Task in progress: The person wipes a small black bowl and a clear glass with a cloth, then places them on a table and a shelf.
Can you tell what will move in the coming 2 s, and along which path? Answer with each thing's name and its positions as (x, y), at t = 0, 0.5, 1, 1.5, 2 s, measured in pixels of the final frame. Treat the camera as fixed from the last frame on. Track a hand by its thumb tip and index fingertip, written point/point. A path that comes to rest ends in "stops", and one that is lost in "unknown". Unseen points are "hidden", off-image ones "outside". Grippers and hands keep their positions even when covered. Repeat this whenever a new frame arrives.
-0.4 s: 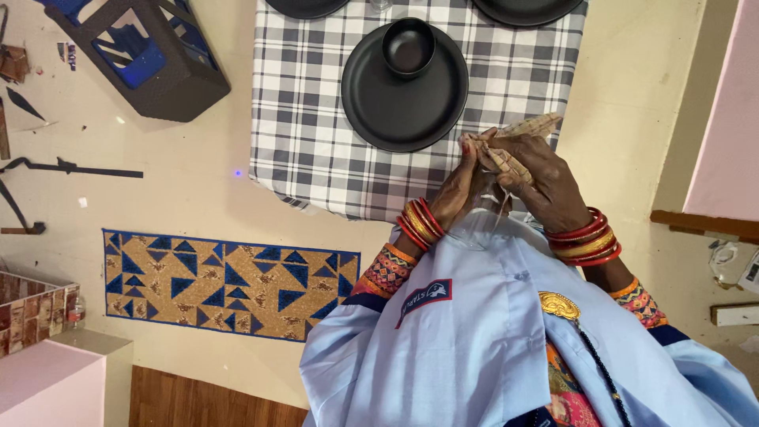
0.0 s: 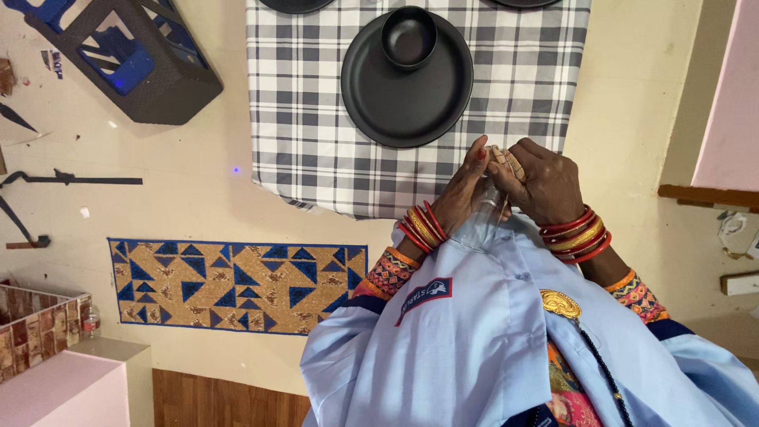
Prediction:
clear drinking glass: (485, 211) (434, 163) (454, 166) (510, 30) (486, 1)
beige checked cloth: (506, 164) (486, 158) (497, 168) (477, 177) (477, 177)
left hand: (487, 168)/(481, 131) (399, 134)/(428, 132) (414, 147)/(454, 152) (383, 165)/(370, 160) (388, 164)/(370, 160)
right hand: (489, 168)/(508, 168) (468, 173)/(485, 150) (446, 191)/(452, 145) (501, 58)/(534, 8) (479, 27)/outside

